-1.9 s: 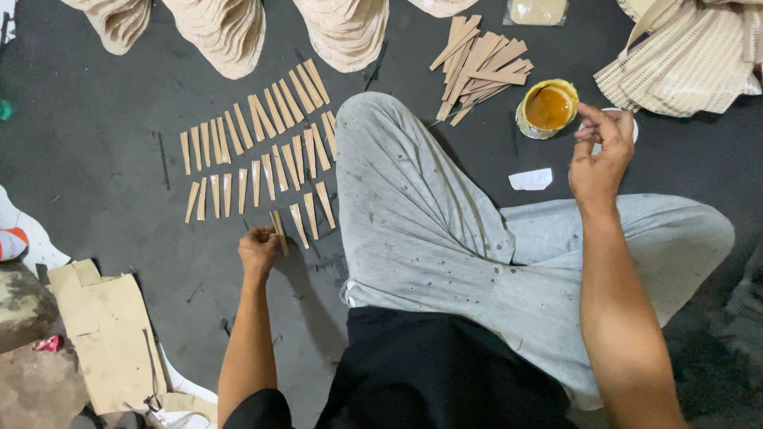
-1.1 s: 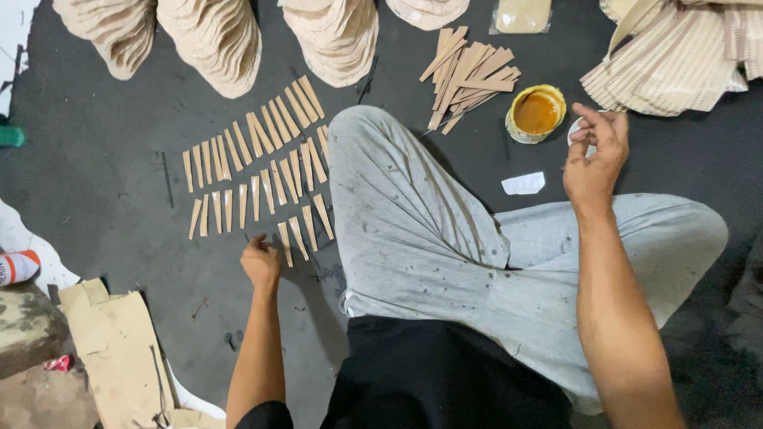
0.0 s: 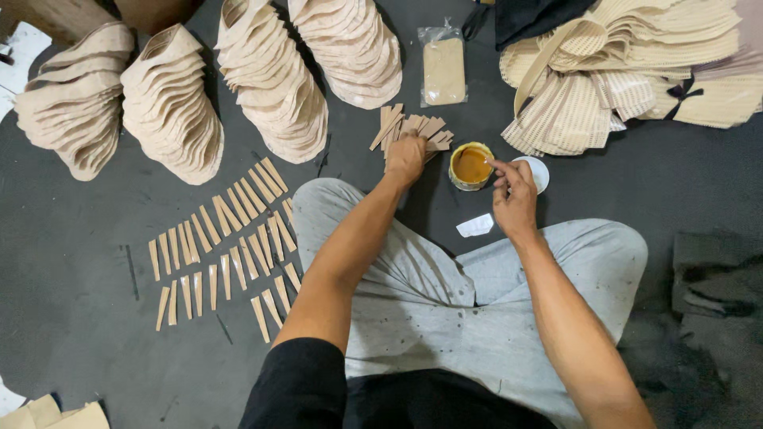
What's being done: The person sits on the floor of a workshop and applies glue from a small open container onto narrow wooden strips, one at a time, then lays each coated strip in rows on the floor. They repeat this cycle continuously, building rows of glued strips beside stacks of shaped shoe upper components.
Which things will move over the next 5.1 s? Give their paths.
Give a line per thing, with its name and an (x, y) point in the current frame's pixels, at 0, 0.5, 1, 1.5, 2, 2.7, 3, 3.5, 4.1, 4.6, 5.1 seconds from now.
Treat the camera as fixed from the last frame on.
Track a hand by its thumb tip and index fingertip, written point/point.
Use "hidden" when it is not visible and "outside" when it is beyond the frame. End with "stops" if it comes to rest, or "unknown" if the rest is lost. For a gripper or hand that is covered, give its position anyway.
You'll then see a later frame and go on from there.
narrow tan wooden strip: hidden (410, 133) (422, 158) (437, 158) (451, 171) (442, 157) (453, 176) (446, 164) (435, 156) (312, 136) (232, 313)
left hand: (421, 147)/(424, 139) (416, 129)/(415, 127) (421, 161)/(422, 148) (435, 166)/(437, 147) (452, 179)/(455, 152) (441, 166)/(441, 138) (450, 181)/(457, 152) (442, 171)/(448, 148) (432, 159)/(435, 144) (314, 149)/(309, 133) (233, 314)/(230, 308)
right hand: (504, 186)/(489, 160) (506, 190)/(493, 163) (500, 196)/(484, 167) (496, 186)/(483, 173) (487, 177)/(465, 142) (491, 199)/(458, 184) (488, 177)/(458, 140) (482, 188)/(449, 175) (484, 194)/(449, 186) (510, 193)/(489, 163) (509, 188)/(489, 161)

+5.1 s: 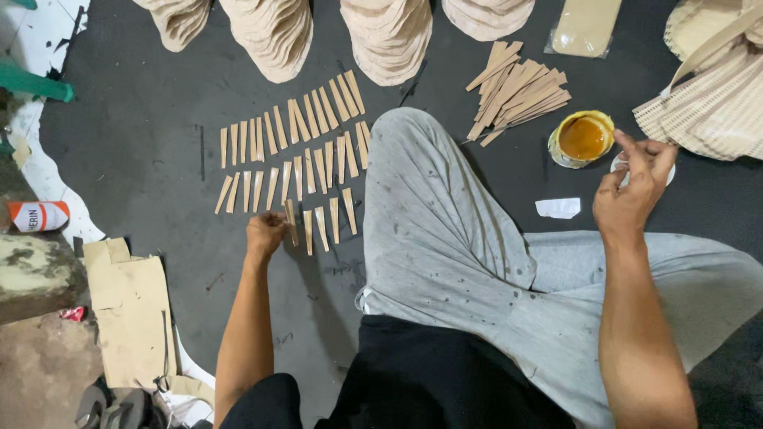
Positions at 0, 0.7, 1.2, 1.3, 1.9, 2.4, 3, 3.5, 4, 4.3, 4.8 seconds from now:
narrow tan wooden strip: (291, 222) (290, 237) stops
narrow tan wooden strip: hidden hidden hidden hidden hidden hidden hidden (541, 58) (549, 125) (515, 77) (517, 79)
narrow tan wooden strip: hidden hidden hidden hidden hidden hidden hidden (540, 61) (550, 135) (537, 93) (537, 79)
left hand: (288, 221)/(286, 215) (289, 231)/(286, 230) (267, 223)/(269, 235) (263, 222)/(261, 235) (414, 91)/(399, 56) (530, 74)/(524, 62) (530, 62)/(527, 62) (545, 57)/(540, 44) (538, 131)/(543, 115) (513, 94)/(513, 82) (514, 85)/(507, 68)
right hand: (625, 178)/(615, 139) (629, 176)/(622, 139) (629, 175)/(623, 138) (628, 174)/(623, 137) (622, 173)/(623, 131) (616, 170)/(621, 129) (613, 173)/(618, 130) (618, 176)/(624, 133) (567, 136)/(617, 95) (538, 105)/(572, 64) (542, 70)/(561, 29)

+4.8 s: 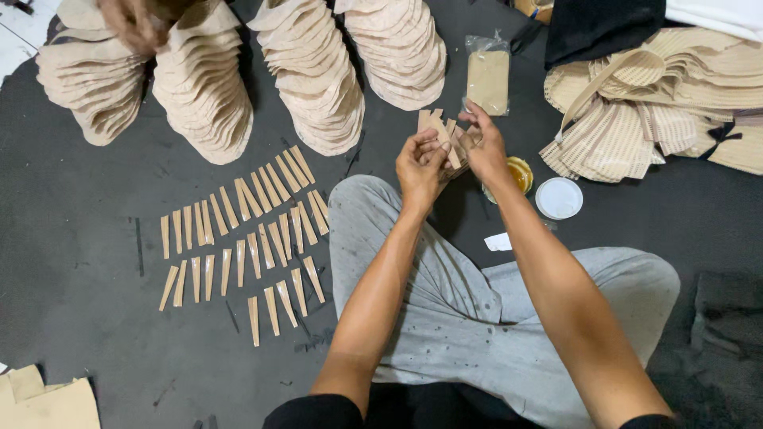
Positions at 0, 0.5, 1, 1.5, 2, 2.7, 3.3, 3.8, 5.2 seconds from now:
narrow tan wooden strip: (446, 142) (477, 172) (479, 179) (483, 181) (491, 191) (491, 191) (487, 188) (484, 188) (474, 178)
left hand: (445, 147)/(436, 133) (470, 177)/(470, 166) (472, 184)/(476, 172) (477, 186)/(476, 166) (484, 197)/(488, 167) (485, 195)/(490, 168) (474, 178)/(483, 171) (471, 178)/(478, 178) (464, 168)/(468, 169)
right hand: (463, 132)/(470, 101) (540, 188)/(537, 152) (525, 201)/(505, 183) (533, 201)/(517, 187) (524, 202)/(504, 163) (525, 197)/(495, 171) (525, 206)/(491, 191) (522, 208)/(492, 196) (526, 195)/(510, 179)

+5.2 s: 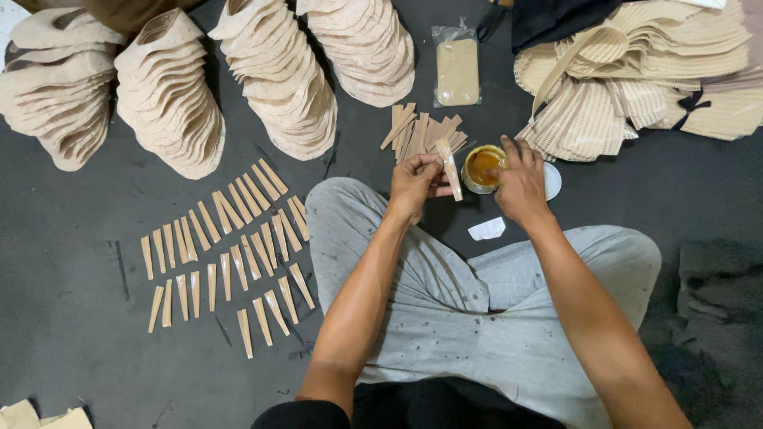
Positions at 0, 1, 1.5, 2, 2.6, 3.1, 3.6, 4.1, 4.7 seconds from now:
narrow tan wooden strip: (449, 169) (455, 173) (451, 170) (464, 179) (460, 176) (263, 215) (225, 338) (236, 339) (236, 339)
left hand: (439, 160)/(443, 161) (442, 162)/(449, 163) (439, 163)/(443, 160) (450, 168)/(456, 167) (450, 169)/(456, 157) (255, 216)/(256, 209) (219, 325)/(216, 322) (203, 304)/(186, 284) (404, 107)/(394, 104)
right hand: (503, 181)/(486, 167) (490, 202)/(462, 176) (490, 204)/(458, 185) (497, 191)/(463, 164) (495, 195)/(468, 182) (536, 190)/(524, 155) (540, 187)/(533, 160) (534, 185)/(531, 152) (522, 191)/(512, 159)

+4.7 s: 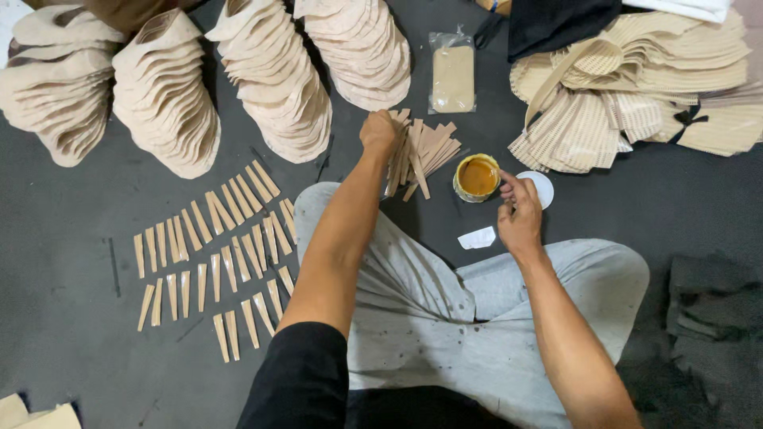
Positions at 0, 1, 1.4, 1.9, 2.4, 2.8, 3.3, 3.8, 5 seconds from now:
narrow tan wooden strip: hidden (441, 166) (455, 174) (465, 186) (459, 175) (465, 188) (460, 175) (457, 172) (199, 329)
left hand: (398, 116)/(389, 113) (433, 176)/(436, 168) (447, 183)/(450, 164) (456, 191)/(464, 167) (449, 184)/(453, 156) (458, 195)/(463, 166) (447, 179)/(453, 157) (447, 179)/(450, 160) (192, 333)/(191, 324)
right hand: (511, 204)/(501, 172) (496, 197)/(476, 177) (504, 201)/(490, 190) (496, 196)/(470, 165) (501, 214)/(471, 193) (497, 191)/(465, 160) (494, 204)/(463, 193) (492, 206)/(462, 197) (525, 208)/(503, 185)

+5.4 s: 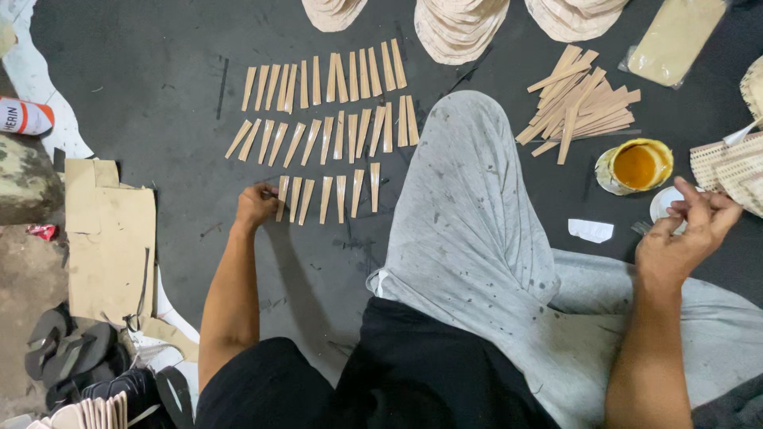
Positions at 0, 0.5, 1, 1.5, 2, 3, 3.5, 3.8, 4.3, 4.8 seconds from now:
narrow tan wooden strip: (281, 198) (287, 200) (296, 202) stops
narrow tan wooden strip: hidden hidden hidden (587, 92) (600, 143) (620, 167) (623, 147) (625, 170) (622, 163) (612, 151)
left hand: (276, 198)/(277, 190) (278, 151)/(285, 135) (607, 106)/(603, 100) (582, 99)/(577, 97) (591, 146)/(599, 132) (609, 171)/(631, 142) (610, 152)/(624, 124) (612, 172)/(638, 141) (603, 158)/(628, 137) (601, 147)/(615, 134)
right hand: (686, 228)/(676, 195) (675, 221)/(677, 184) (663, 219)/(673, 178) (664, 222)/(675, 180) (653, 207)/(663, 167) (663, 192)/(668, 139) (648, 219)/(627, 184) (673, 195)/(670, 142) (656, 198)/(635, 163) (649, 206)/(622, 183)

